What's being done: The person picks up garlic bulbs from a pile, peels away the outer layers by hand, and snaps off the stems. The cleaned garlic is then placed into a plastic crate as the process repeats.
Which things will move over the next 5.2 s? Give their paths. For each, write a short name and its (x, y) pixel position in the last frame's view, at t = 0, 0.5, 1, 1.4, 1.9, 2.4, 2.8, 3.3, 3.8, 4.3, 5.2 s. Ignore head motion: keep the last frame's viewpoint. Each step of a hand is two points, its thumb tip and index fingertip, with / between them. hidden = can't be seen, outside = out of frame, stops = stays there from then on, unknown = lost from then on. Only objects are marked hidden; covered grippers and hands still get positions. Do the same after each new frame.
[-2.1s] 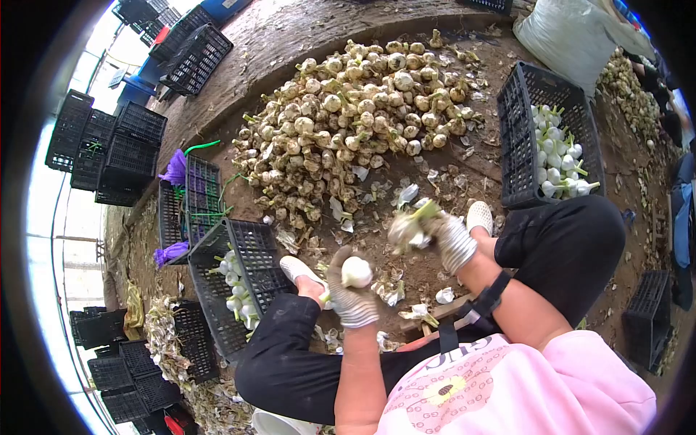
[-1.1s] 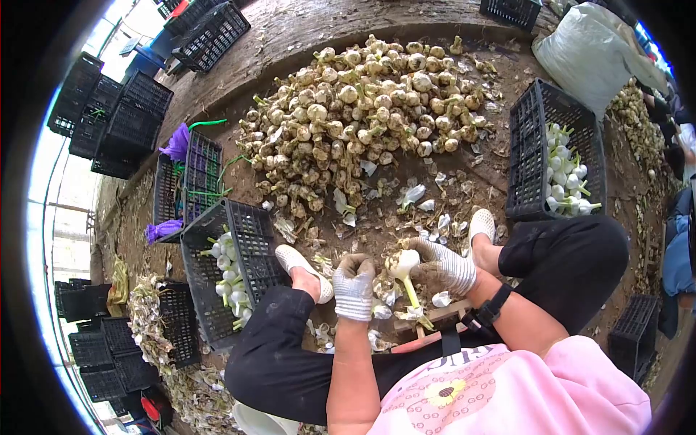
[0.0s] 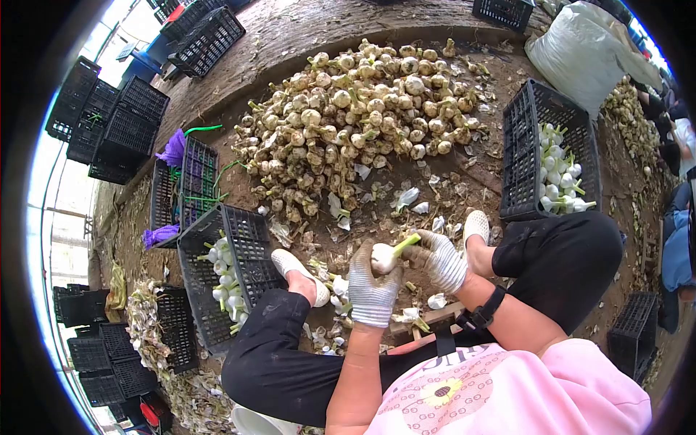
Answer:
garlic bulb: (383, 258) (395, 261) (385, 271) (382, 267) (389, 260) (397, 261) (401, 257) (394, 260) (394, 251) (532, 169) hidden
left hand: (397, 268)/(371, 245) (406, 275)/(386, 246) (378, 268)/(385, 254) (381, 260)/(375, 246) (385, 265)/(368, 241) (374, 255)/(376, 259) (378, 258)/(376, 257) (341, 256)/(336, 254) (395, 278)/(373, 251) (384, 248)/(377, 239) (318, 163)/(306, 163)
right hand: (403, 251)/(400, 244) (404, 247)/(405, 245) (405, 262)/(400, 256) (409, 253)/(404, 249) (391, 271)/(385, 252) (405, 272)/(398, 251) (408, 264)/(398, 240) (406, 270)/(390, 267) (405, 260)/(400, 261) (498, 203)/(476, 185) (413, 232)/(408, 231)

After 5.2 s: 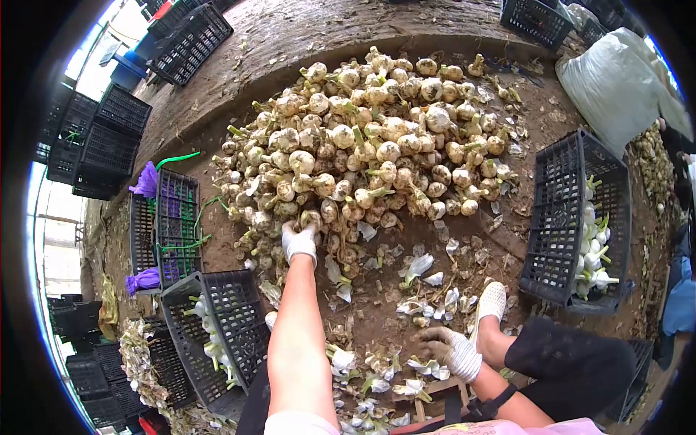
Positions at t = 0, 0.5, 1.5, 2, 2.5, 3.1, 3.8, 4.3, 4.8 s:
garlic bulb: hidden (295, 272) (417, 369) (425, 408) (425, 407) (406, 409) hidden hidden outside
left hand: (312, 226)/(297, 223) (309, 271)/(298, 266) (428, 381)/(408, 353) (441, 419)/(414, 404) (439, 416)/(413, 402) (381, 404)/(403, 393) (293, 402)/(290, 390) outside outside
right hand: (429, 344)/(422, 337) (418, 365)/(412, 357) (434, 366)/(430, 356) (443, 398)/(433, 381) (441, 399)/(432, 385) (432, 406)/(423, 401) (312, 417)/(307, 409) (340, 427)/(327, 419) outside/(363, 418)

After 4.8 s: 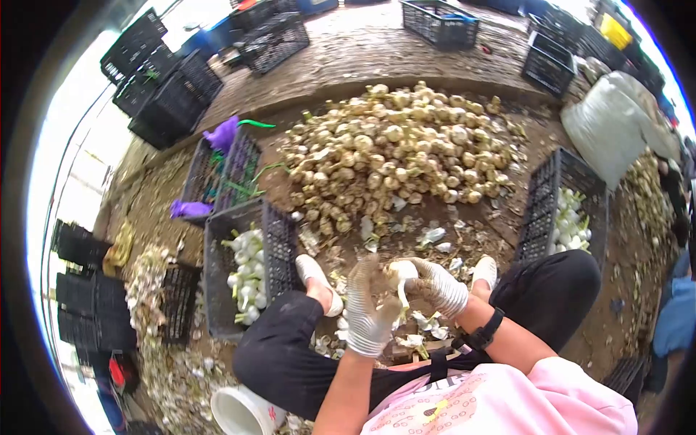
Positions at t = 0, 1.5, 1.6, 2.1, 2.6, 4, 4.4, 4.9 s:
garlic bulb: (401, 273) (475, 251) (547, 232) hidden hidden hidden hidden hidden
left hand: (406, 297)/(379, 261) (438, 268)/(437, 268) (436, 267)/(435, 264) (377, 190)/(367, 186) (378, 163)/(375, 158) (423, 282)/(415, 264) (425, 282)/(412, 264) (439, 288)/(422, 267)
right hand: (403, 282)/(394, 265) (489, 259)/(474, 254) (523, 254)/(503, 237) (444, 254)/(436, 255) (436, 255)/(432, 255) (432, 281)/(426, 275) (439, 269)/(431, 265) (432, 288)/(432, 275)

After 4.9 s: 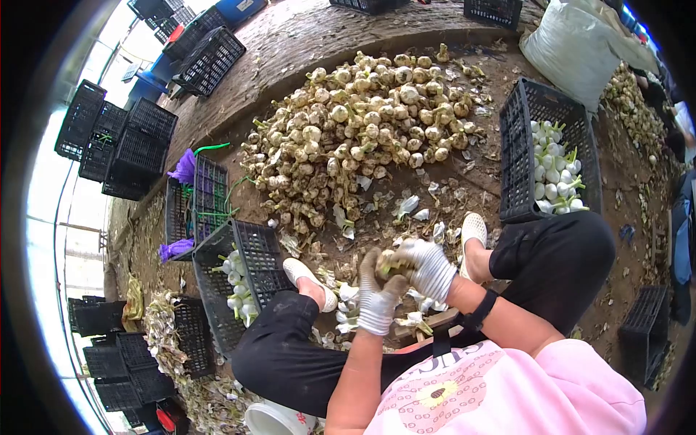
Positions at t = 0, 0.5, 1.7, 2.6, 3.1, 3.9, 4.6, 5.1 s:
garlic bulb: (388, 264) (350, 278) (392, 270) (403, 261) (410, 259) hidden hidden hidden
garlic bulb: hidden hidden hidden hidden hidden hidden (355, 224) (393, 257)
left hand: (400, 273)/(380, 253) (320, 285)/(342, 255) (364, 271)/(364, 270) (395, 271)/(387, 262) (356, 254)/(353, 251) (340, 183)/(321, 178) (360, 227)/(352, 221) (404, 270)/(383, 243)
right hand: (396, 273)/(390, 261) (402, 279)/(402, 258) (402, 281)/(386, 258) (400, 273)/(408, 250) (421, 263)/(406, 248) (406, 234)/(403, 235) (398, 239)/(398, 229) (399, 241)/(397, 242)

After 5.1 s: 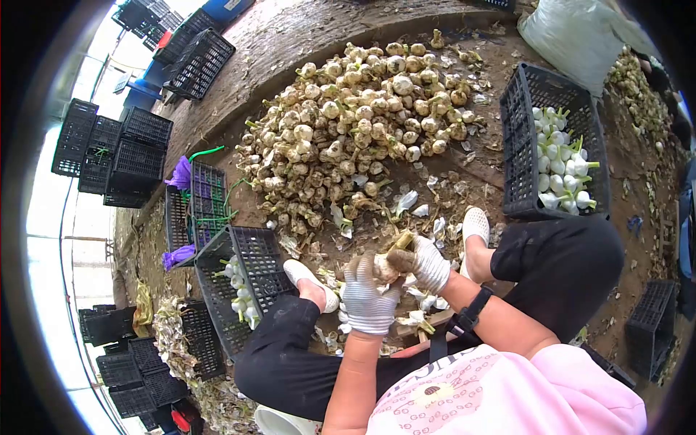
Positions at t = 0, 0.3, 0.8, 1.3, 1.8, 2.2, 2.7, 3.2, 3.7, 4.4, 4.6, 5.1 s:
garlic bulb: (384, 266) (385, 269) (381, 273) (336, 279) (392, 265) (391, 273) (395, 277) (317, 273) hidden hidden hidden hidden
garlic bulb: hidden hidden hidden hidden hidden hidden hidden hidden hidden (353, 227) (377, 251) (384, 269)
left hand: (397, 279)/(372, 254) (393, 283)/(374, 259) (368, 280)/(372, 259) (308, 276)/(327, 257) (380, 275)/(375, 269) (356, 269)/(357, 269) (307, 278)/(305, 272) (327, 282)/(316, 261) (326, 203)/(317, 205) (357, 228)/(348, 220) (389, 262)/(366, 238) (396, 282)/(374, 254)
right hand: (390, 250)/(389, 250) (393, 257)/(391, 255) (395, 268)/(390, 261) (403, 274)/(397, 251) (392, 276)/(391, 257) (398, 284)/(389, 261) (401, 284)/(387, 266) (396, 263)/(390, 258) (395, 253)/(388, 252) (386, 241)/(389, 228) (391, 242)/(388, 238) (396, 252)/(389, 250)

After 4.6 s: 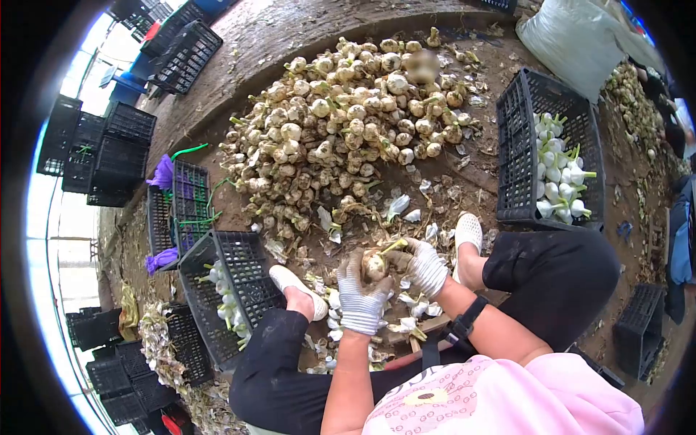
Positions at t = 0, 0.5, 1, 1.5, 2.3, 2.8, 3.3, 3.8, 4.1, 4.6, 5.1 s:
garlic bulb: (373, 265) (382, 286) (378, 280) (347, 292) (381, 288) (379, 278) (381, 281) (380, 282) (381, 280) (375, 279) (388, 291)
left hand: (386, 276)/(361, 252) (394, 299)/(372, 272) (373, 291)/(361, 268) (311, 300)/(333, 273) (344, 288)/(344, 287) (345, 299)/(332, 285) (368, 290)/(362, 278) (380, 293)/(366, 287) (334, 280)/(332, 278) (358, 286)/(354, 284) (378, 315)/(350, 274)
right hand: (388, 256)/(385, 252) (395, 268)/(387, 265) (395, 282)/(389, 275) (382, 309)/(374, 272) (385, 302)/(373, 275) (391, 288)/(378, 269) (385, 293)/(379, 268) (387, 292)/(378, 270) (389, 291)/(376, 271) (385, 290)/(378, 268) (398, 302)/(381, 280)

